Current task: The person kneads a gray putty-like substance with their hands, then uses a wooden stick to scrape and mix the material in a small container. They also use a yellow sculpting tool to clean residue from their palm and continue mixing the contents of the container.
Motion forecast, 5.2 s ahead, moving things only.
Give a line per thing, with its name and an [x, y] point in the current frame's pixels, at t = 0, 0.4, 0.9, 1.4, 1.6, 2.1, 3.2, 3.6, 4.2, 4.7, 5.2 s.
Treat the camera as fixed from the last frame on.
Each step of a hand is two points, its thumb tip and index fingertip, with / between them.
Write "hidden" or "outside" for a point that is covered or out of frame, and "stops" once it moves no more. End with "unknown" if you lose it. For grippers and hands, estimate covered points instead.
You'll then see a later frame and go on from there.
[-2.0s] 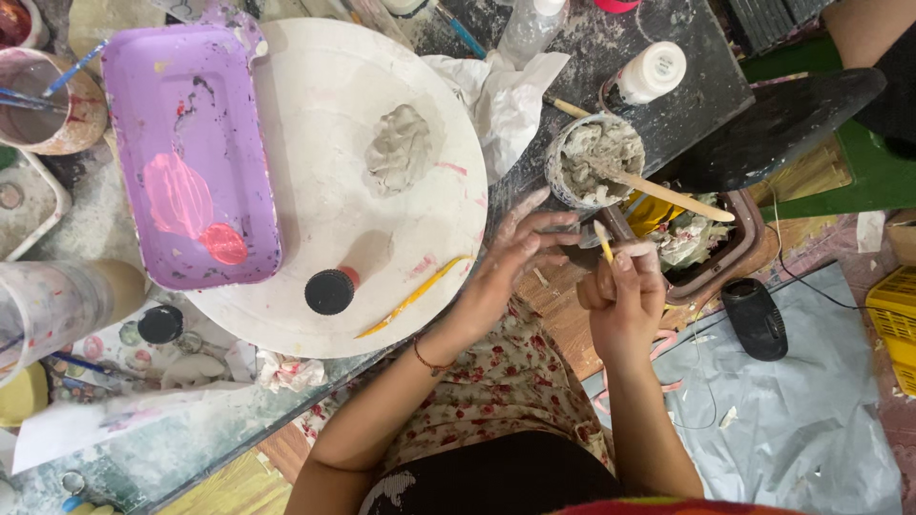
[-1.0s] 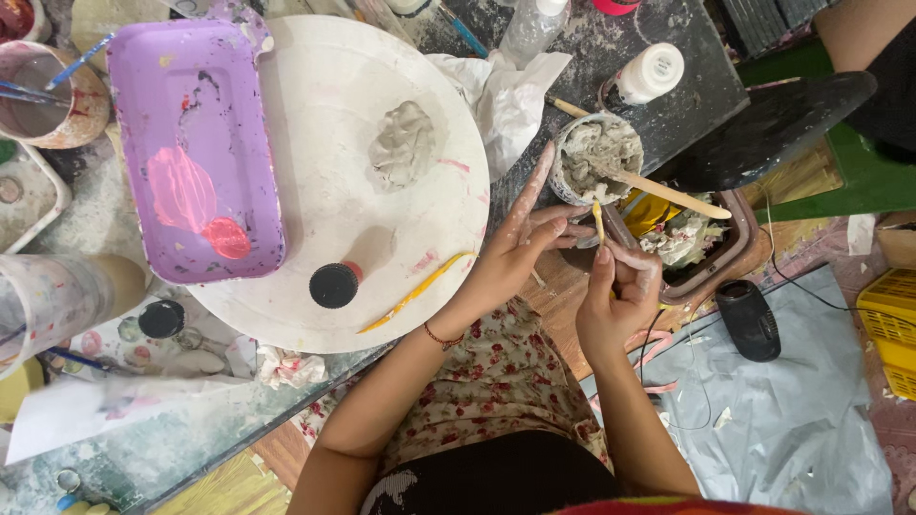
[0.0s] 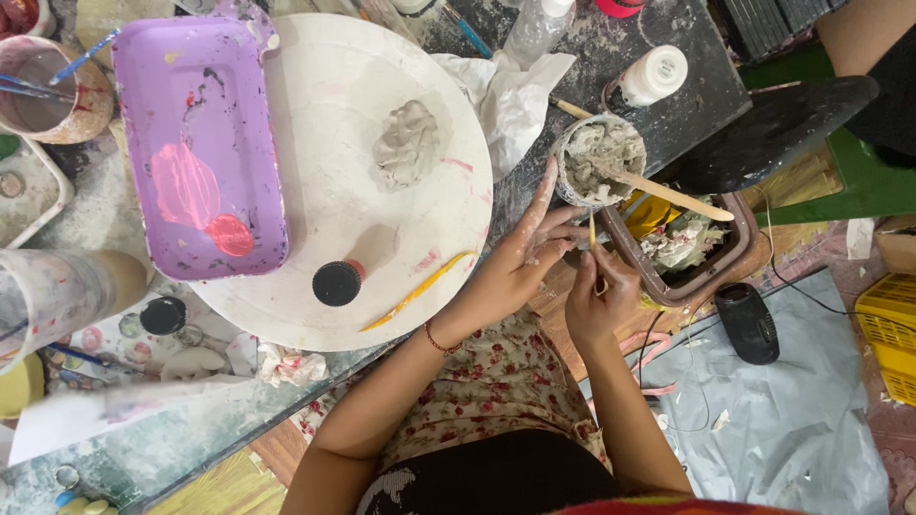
small round container of gray putty: [600, 162] [600, 162] [600, 162] [600, 162] [600, 162] [600, 188] [584, 197] [585, 195] [588, 195] [576, 200] [584, 198]
flat wooden stirring stick: [667, 195] [667, 195] [667, 195] [667, 195] [662, 197] [661, 228] [663, 213] [630, 222] [620, 217] [620, 198] [633, 220]
left hand: [565, 246]/[547, 162] [560, 249]/[546, 168] [532, 306]/[547, 219] [554, 251]/[569, 245] [594, 246]/[556, 188] [601, 239]/[561, 139] [601, 240]/[553, 153] [586, 247]/[550, 150] [589, 247]/[554, 153] stops
right hand: [589, 256]/[603, 258] [595, 252]/[607, 248] [532, 244]/[543, 223] [650, 244]/[671, 223] [668, 192]/[668, 194] [671, 234]/[670, 224] [667, 201]/[673, 202] [621, 208]/[623, 208] [616, 217]/[614, 211] [698, 151]/[653, 219] [748, 177]/[688, 244]

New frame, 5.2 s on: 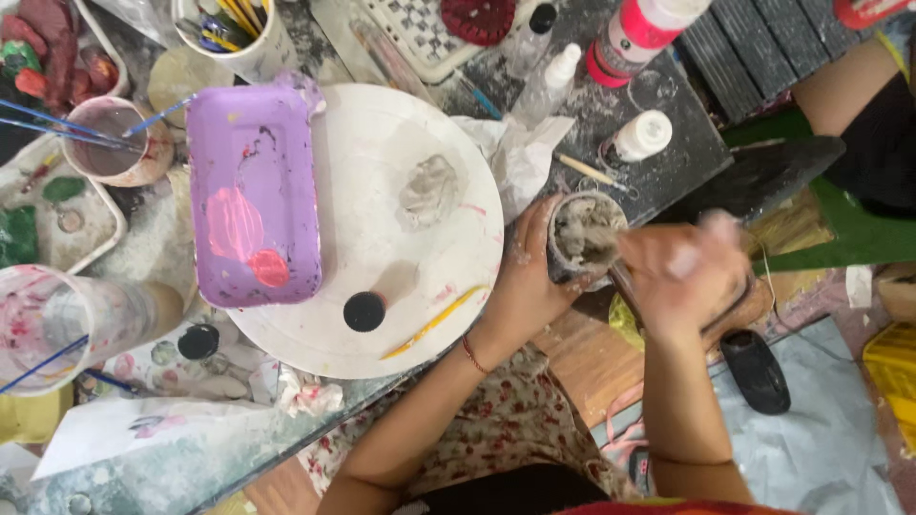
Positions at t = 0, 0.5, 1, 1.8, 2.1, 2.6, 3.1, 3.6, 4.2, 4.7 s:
flat wooden stirring stick: [630, 253] [625, 250] [621, 256] [613, 265] [610, 270] [626, 295] [632, 272] [631, 233] [661, 225] [675, 237]
right hand: [727, 216]/[680, 275] [763, 232]/[703, 287] [678, 213]/[651, 253] [685, 272]/[670, 313] [660, 301]/[662, 331] [691, 365]/[684, 380] [767, 292]/[710, 327] [761, 180]/[708, 217] [818, 184]/[751, 219] [857, 268]/[791, 258]

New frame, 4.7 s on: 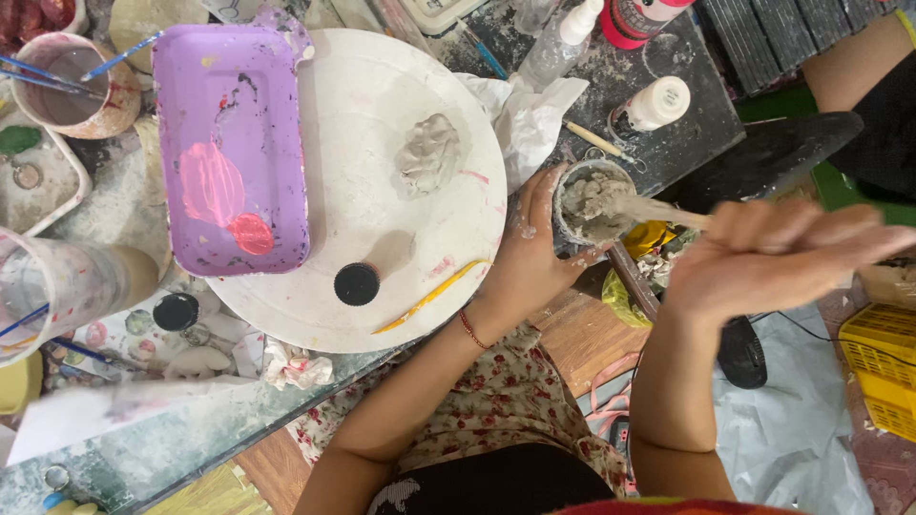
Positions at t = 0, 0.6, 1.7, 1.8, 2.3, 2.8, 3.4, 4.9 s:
flat wooden stirring stick: [686, 217] hidden [645, 222] [644, 229] [632, 257] [657, 221] [635, 223] [621, 255]
right hand: [880, 254]/[808, 242] [710, 195]/[673, 240] [684, 210]/[664, 224] [673, 226]/[671, 233] [641, 285]/[648, 270] [673, 227]/[670, 217] [648, 245]/[654, 227] [638, 294]/[619, 257]

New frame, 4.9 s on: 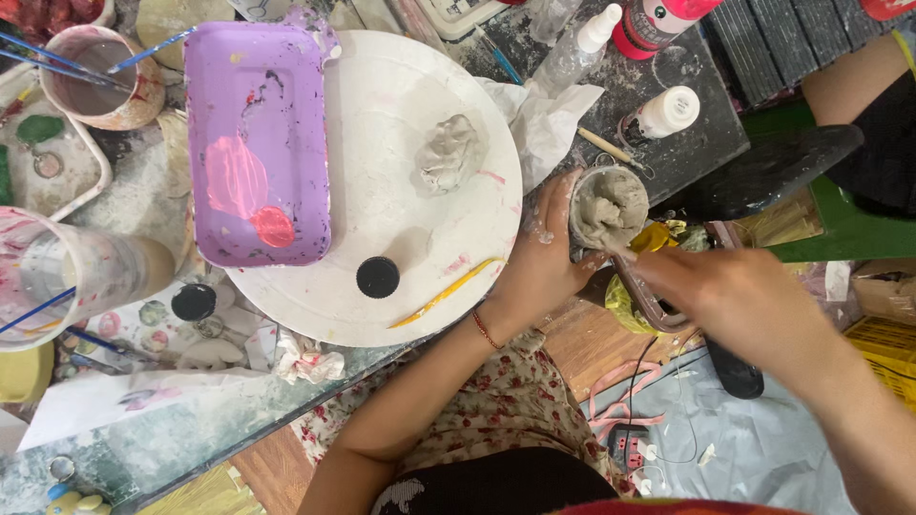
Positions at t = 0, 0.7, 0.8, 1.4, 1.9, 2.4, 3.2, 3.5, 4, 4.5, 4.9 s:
flat wooden stirring stick: [633, 257] [656, 234] [683, 222] [666, 222] [659, 210] [678, 209] [778, 253] [665, 236] [656, 248] [690, 267] [672, 243]
left hand: [604, 254]/[570, 168] [606, 255]/[568, 171] [608, 252]/[566, 170] [606, 255]/[567, 172] [606, 255]/[565, 169] [605, 251]/[565, 168] [610, 250]/[562, 168] [622, 255]/[559, 161] [615, 248]/[566, 165] [612, 250]/[567, 166] [608, 251]/[565, 165]
right hand: [648, 296]/[630, 259] [671, 230]/[676, 221] [713, 216]/[714, 210] [683, 210]/[721, 208] [665, 214]/[657, 207] [704, 194]/[686, 205] [821, 246]/[793, 252] [685, 248]/[691, 246] [675, 276]/[681, 262] [718, 298]/[721, 282] [675, 263]/[682, 254]

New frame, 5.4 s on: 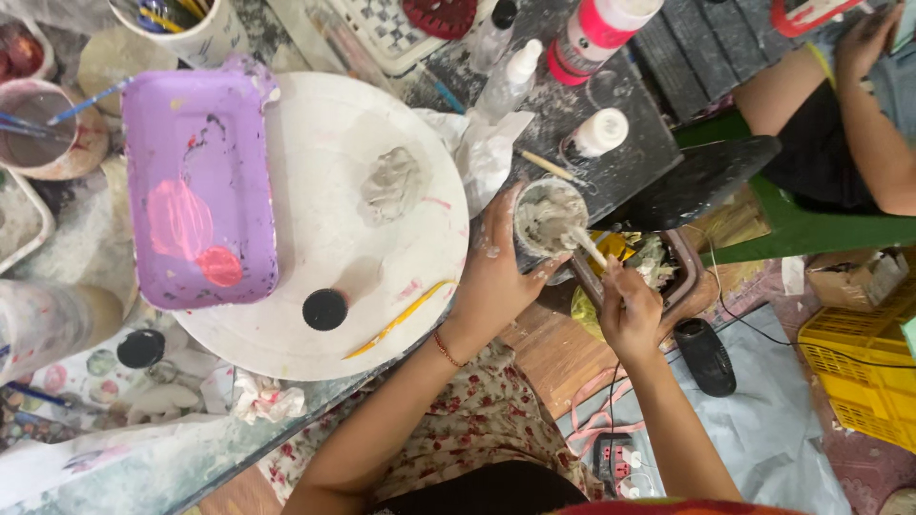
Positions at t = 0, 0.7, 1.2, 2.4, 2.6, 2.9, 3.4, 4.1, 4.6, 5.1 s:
flat wooden stirring stick: [598, 257] [656, 271] [613, 215] [608, 253] [602, 252] [605, 261] [631, 248] [610, 260] [610, 253] [607, 199]
right hand: [608, 274]/[612, 271] [667, 290]/[675, 285] [645, 241]/[627, 216] [610, 247]/[620, 251] [606, 246]/[610, 262] [608, 248]/[605, 260] [641, 263]/[633, 260] [633, 299]/[629, 276] [633, 285]/[636, 263] [602, 191]/[608, 176]

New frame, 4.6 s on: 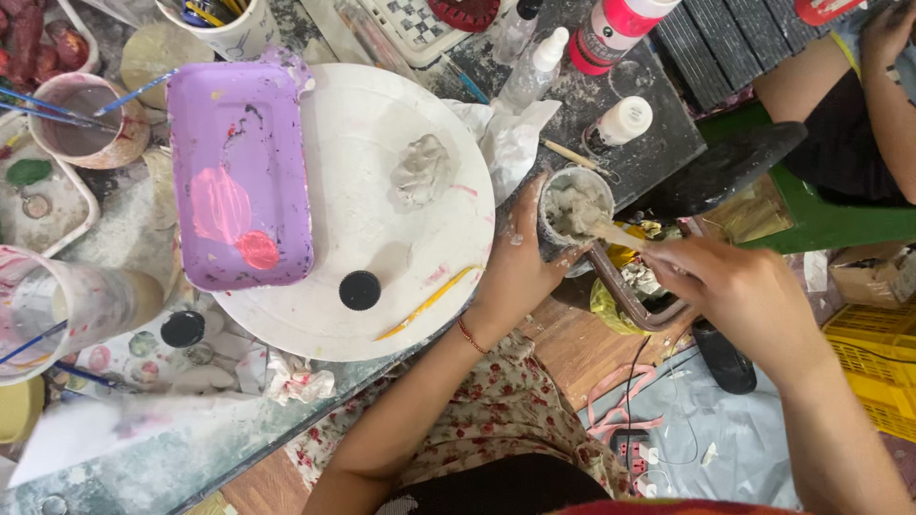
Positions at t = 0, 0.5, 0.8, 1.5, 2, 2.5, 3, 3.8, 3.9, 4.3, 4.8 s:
flat wooden stirring stick: [633, 243] [630, 190] [615, 205] [602, 230] [623, 207] [625, 196] [606, 230] [606, 226] [669, 244] [604, 204] [637, 215]
right hand: [655, 275]/[659, 253] [625, 182]/[630, 167] [616, 208]/[633, 187] [592, 236]/[603, 227] [629, 194]/[632, 203] [636, 175]/[643, 185] [596, 216]/[598, 224] [615, 229]/[618, 230] [678, 239]/[678, 239] [598, 202]/[609, 204] [630, 210]/[626, 217]

